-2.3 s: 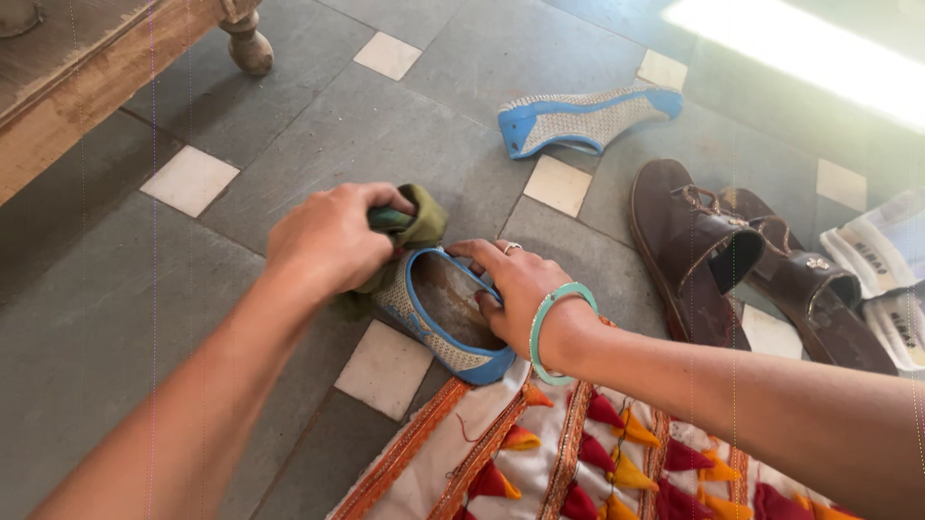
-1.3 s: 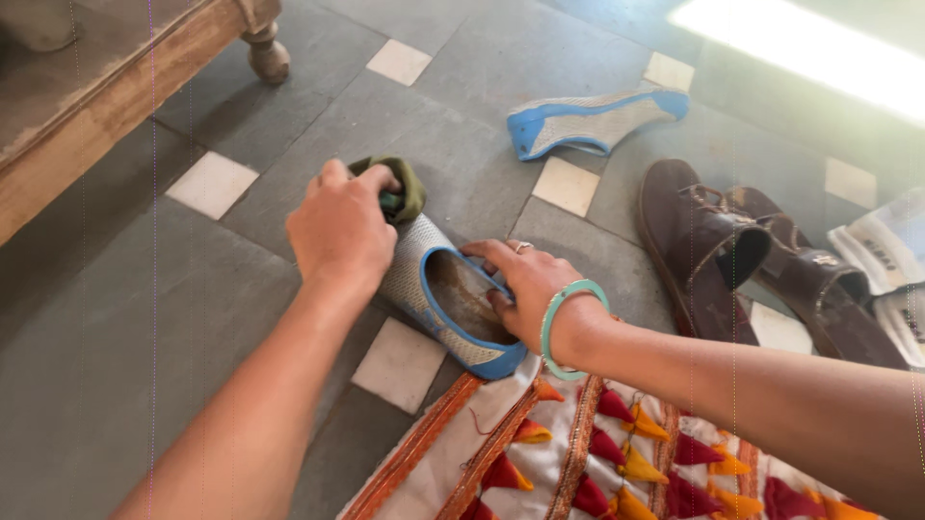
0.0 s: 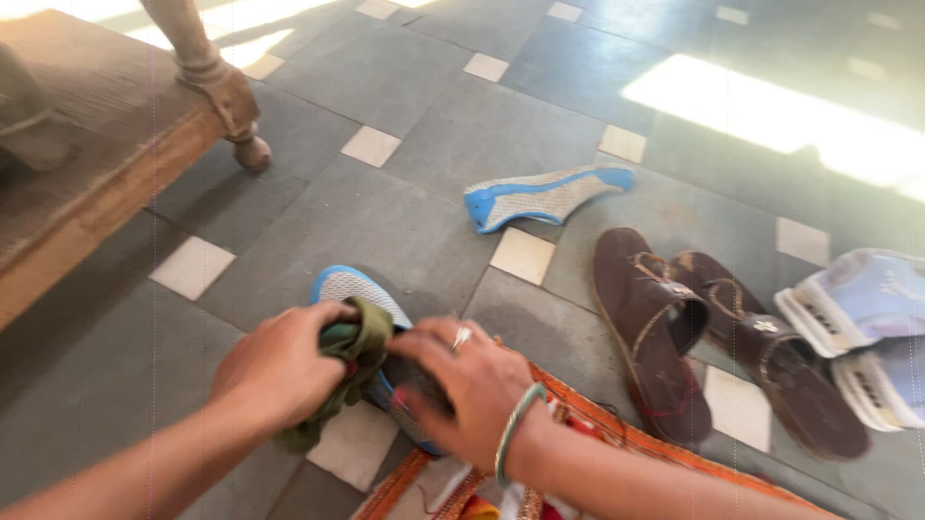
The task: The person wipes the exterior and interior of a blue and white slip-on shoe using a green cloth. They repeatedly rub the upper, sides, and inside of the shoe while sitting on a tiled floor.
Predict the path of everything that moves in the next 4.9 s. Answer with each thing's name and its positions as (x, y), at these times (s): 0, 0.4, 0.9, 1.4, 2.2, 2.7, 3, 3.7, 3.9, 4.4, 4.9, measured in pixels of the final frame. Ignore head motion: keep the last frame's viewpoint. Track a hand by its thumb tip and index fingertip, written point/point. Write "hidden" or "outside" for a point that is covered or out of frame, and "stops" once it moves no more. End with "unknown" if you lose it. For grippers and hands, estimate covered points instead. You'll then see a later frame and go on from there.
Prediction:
blue and white slip-on shoe: (379, 347) (411, 335) (414, 339) (432, 319) (393, 305) (357, 305) (366, 287) (339, 318) (332, 333) (302, 325) (305, 324)
green cloth: (351, 347) (375, 319) (382, 329) (372, 230) (348, 239) (290, 235) (281, 251) (380, 254) (368, 286) (332, 282) (348, 298)
left hand: (336, 365)/(355, 311) (366, 335)/(363, 284) (383, 341)/(357, 297) (370, 260)/(336, 221) (330, 294)/(325, 244) (274, 247)/(241, 216) (258, 244)/(231, 225) (330, 321)/(332, 264) (310, 312)/(317, 261) (305, 300)/(301, 264) (302, 296)/(296, 261)
right hand: (407, 397)/(398, 344) (416, 414)/(394, 368) (420, 417)/(404, 352) (443, 313)/(430, 290) (391, 344)/(401, 328) (375, 355)/(371, 329) (338, 307)/(399, 223) (419, 268)/(402, 222) (390, 299)/(384, 250) (362, 325)/(331, 273) (367, 329)/(363, 282)

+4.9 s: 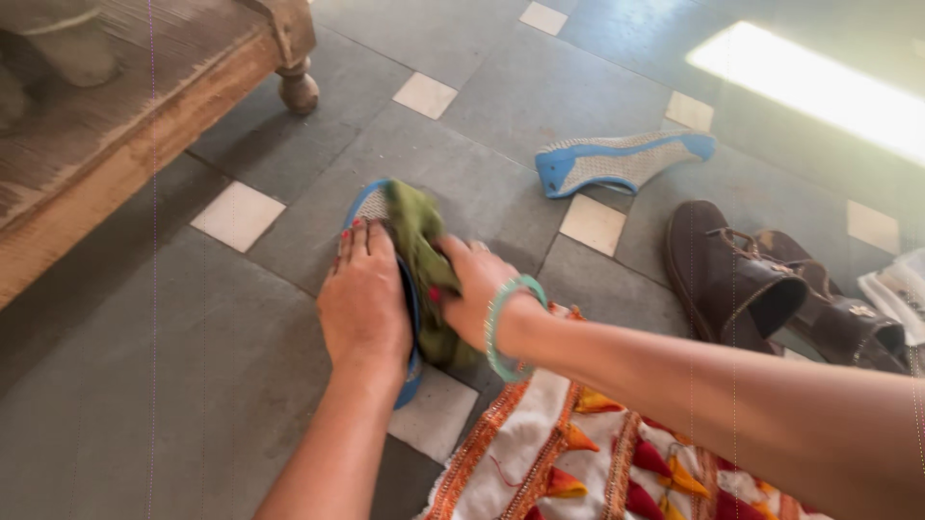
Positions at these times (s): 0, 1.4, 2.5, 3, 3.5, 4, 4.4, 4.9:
green cloth: (422, 263) (389, 229) (411, 244) (411, 240) (386, 210) stops
right hand: (443, 299)/(437, 247) (416, 246)/(395, 192) (449, 271)/(407, 227) (456, 293)/(404, 251) (426, 255)/(389, 241) (427, 256)/(391, 247) (419, 260)/(399, 253) (421, 258)/(384, 242)

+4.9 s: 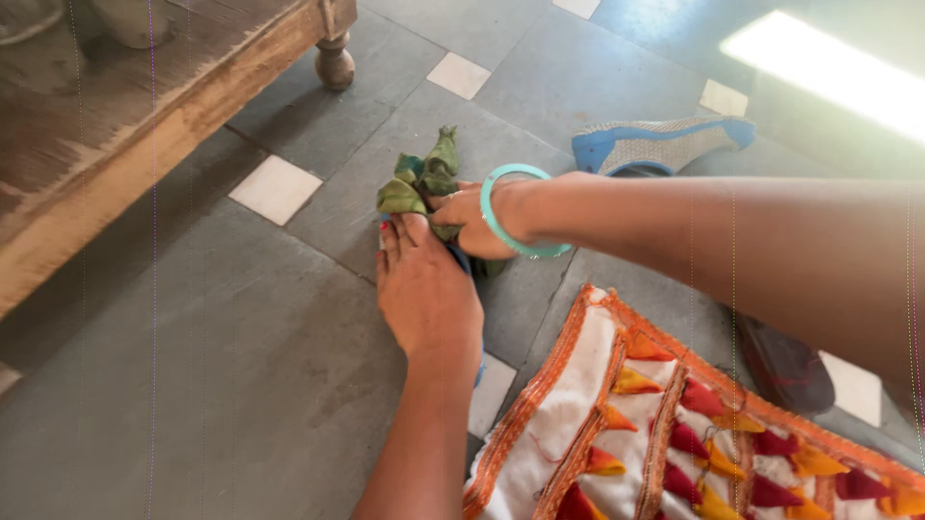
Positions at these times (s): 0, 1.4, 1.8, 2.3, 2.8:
green cloth: (425, 185) (453, 221) (431, 192) (460, 226) (468, 238)
right hand: (465, 237)/(426, 222) (477, 243)/(452, 238) (470, 242)/(448, 233) (468, 237)/(436, 231) (476, 245)/(439, 232)

